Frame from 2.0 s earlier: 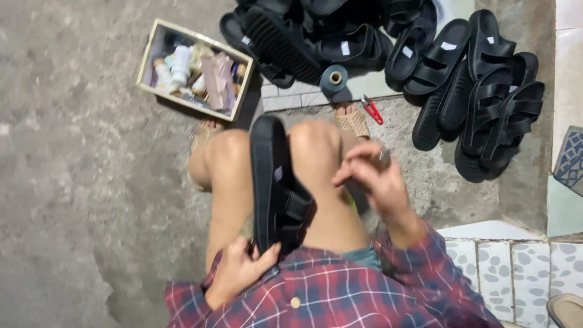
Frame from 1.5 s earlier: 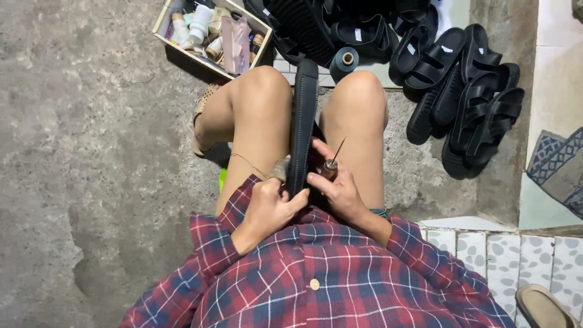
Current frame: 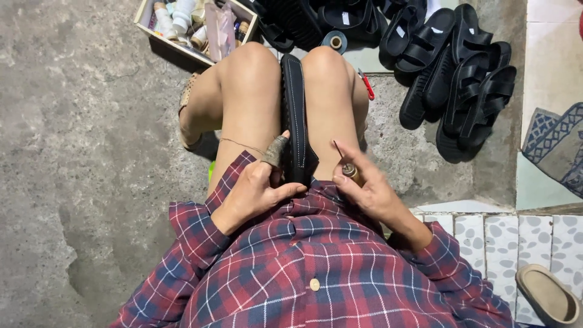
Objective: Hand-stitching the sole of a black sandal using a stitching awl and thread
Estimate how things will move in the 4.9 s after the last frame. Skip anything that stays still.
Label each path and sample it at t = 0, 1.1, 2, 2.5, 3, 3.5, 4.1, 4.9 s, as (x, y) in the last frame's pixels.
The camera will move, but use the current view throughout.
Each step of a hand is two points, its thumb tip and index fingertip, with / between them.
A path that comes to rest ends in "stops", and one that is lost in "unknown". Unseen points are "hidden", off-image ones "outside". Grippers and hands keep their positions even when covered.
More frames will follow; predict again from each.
wooden-handled stitching awl: (348, 169) (321, 184) (327, 188) hidden hidden hidden hidden hidden
left hand: (300, 190)/(286, 135) (301, 191)/(290, 134) (297, 189)/(287, 132) (295, 190)/(287, 138) (294, 191)/(285, 136) (309, 193)/(292, 172) (301, 190)/(296, 137) (304, 186)/(295, 133)
right hand: (329, 180)/(331, 142) (322, 191)/(306, 166) (320, 198)/(302, 169) (327, 195)/(302, 170) (326, 193)/(300, 167) (332, 197)/(306, 172) (336, 190)/(313, 172) (335, 192)/(310, 167)

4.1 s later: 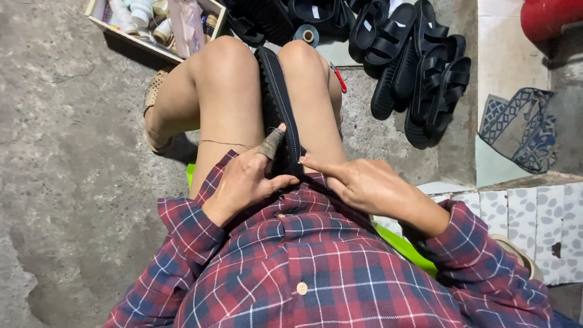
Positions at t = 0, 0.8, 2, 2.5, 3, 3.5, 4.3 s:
black sandal with white side stitching: (281, 114) (279, 112) (281, 111) (276, 118) (269, 115) (276, 116) (276, 116)
wooden-handled stitching awl: hidden hidden (299, 172) (299, 170) (267, 166) (277, 165) (291, 164)
length of dark thread: (226, 143) (226, 143) (226, 143) (207, 149) (198, 155) (196, 163) (214, 151)
left hand: (292, 182)/(283, 129) (294, 179)/(282, 126) (292, 176)/(279, 123) (279, 194)/(270, 146) (268, 190)/(270, 167) (269, 190)/(274, 189) (277, 171)/(273, 155)
right hand: (331, 179)/(305, 164) (328, 182)/(300, 159) (308, 171)/(292, 161) (298, 172)/(292, 161) (269, 163)/(260, 163) (277, 160)/(273, 160) (322, 185)/(303, 168)

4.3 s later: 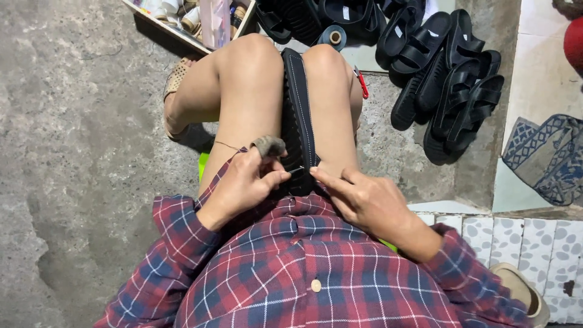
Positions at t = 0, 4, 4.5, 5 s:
wooden-handled stitching awl: (304, 169) outside (361, 170) hidden
length of dark thread: (230, 147) (276, 165) (276, 161) (227, 157)
right hand: (333, 194)/(316, 175) (548, 104)/(576, 62) (353, 174)/(343, 160) (343, 185)/(323, 164)

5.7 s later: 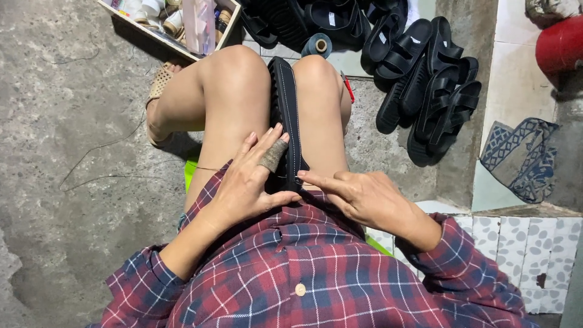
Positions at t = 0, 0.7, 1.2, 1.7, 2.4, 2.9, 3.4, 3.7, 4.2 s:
length of dark thread: (208, 169) (208, 169) (208, 169) (196, 198) (203, 183) (313, 187) (315, 186) (317, 188) (318, 193)
left hand: (299, 199)/(288, 136) (300, 192)/(291, 134) (296, 197)/(284, 151) (267, 211)/(277, 211) (277, 192)/(277, 170) (289, 194)/(288, 179) (293, 195)/(282, 204) (289, 203)/(277, 209) (283, 203)/(275, 205)
right hand: (329, 193)/(300, 174) (321, 191)/(300, 178) (309, 192)/(296, 184) (310, 203)/(297, 192) (325, 202)/(303, 189) (349, 219)/(326, 207) (330, 209)/(327, 208) (325, 209)/(315, 204) (355, 219)/(339, 206)

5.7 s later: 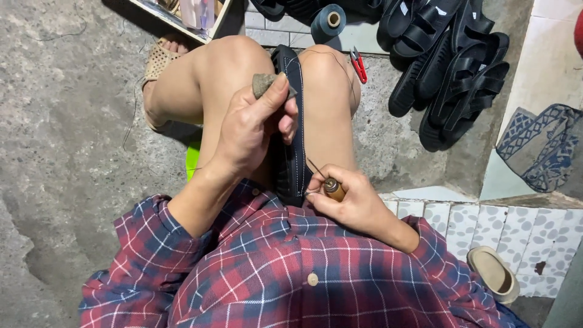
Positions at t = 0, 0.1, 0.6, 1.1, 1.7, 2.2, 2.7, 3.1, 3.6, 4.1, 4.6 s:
length of dark thread: (284, 176) (285, 170) (277, 174) (284, 173) (285, 163) (256, 154) (216, 141) stops
left hand: (281, 75)/(295, 109) (277, 79)/(292, 109) (249, 99)/(270, 118) (265, 85)/(287, 110) (272, 53)/(284, 85) (202, 67)/(193, 87) (296, 218)/(290, 142) (299, 217)/(282, 161) (303, 205)/(294, 138) (305, 205)/(294, 139) (305, 209)/(299, 142)
right hand: (309, 198)/(306, 190) (308, 197)/(306, 189) (299, 197)/(302, 190) (310, 198)/(309, 198) (306, 190)/(308, 191) (331, 201)/(309, 178) (333, 204)/(309, 182) (334, 205)/(308, 183) (330, 202)/(305, 184) (322, 197)/(302, 183) (332, 198)/(310, 186)

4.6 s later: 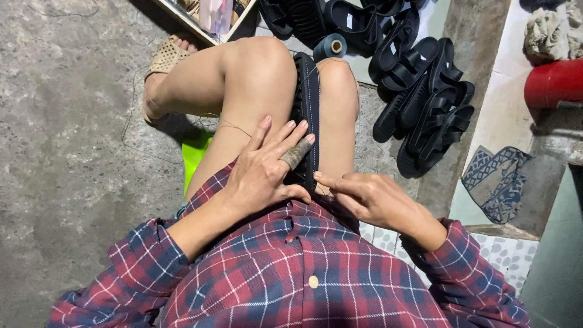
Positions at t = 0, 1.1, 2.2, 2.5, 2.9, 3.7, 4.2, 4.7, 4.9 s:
wooden-handled stitching awl: hidden (306, 181) (347, 203) (361, 211) (356, 201) (368, 205) (376, 209) (345, 187) (344, 176)
length of dark thread: (235, 128) (225, 151) (332, 187) (337, 191) (336, 190) (334, 188) (335, 188) (334, 152) (333, 145)
left hand: (310, 203)/(314, 138) (283, 207)/(286, 203) (301, 181)/(305, 164) (334, 200)/(320, 195) (316, 195)/(300, 203) (310, 198)/(290, 196) (300, 183)/(301, 192) (332, 70)/(326, 104) (356, 46)/(335, 80)
right hand: (338, 193)/(317, 182) (326, 196)/(312, 184) (380, 215)/(358, 195) (368, 216)/(349, 201) (358, 206)/(345, 192) (478, 207)/(458, 193) (352, 209)/(357, 183) (321, 203)/(322, 197) (319, 191)/(322, 189)

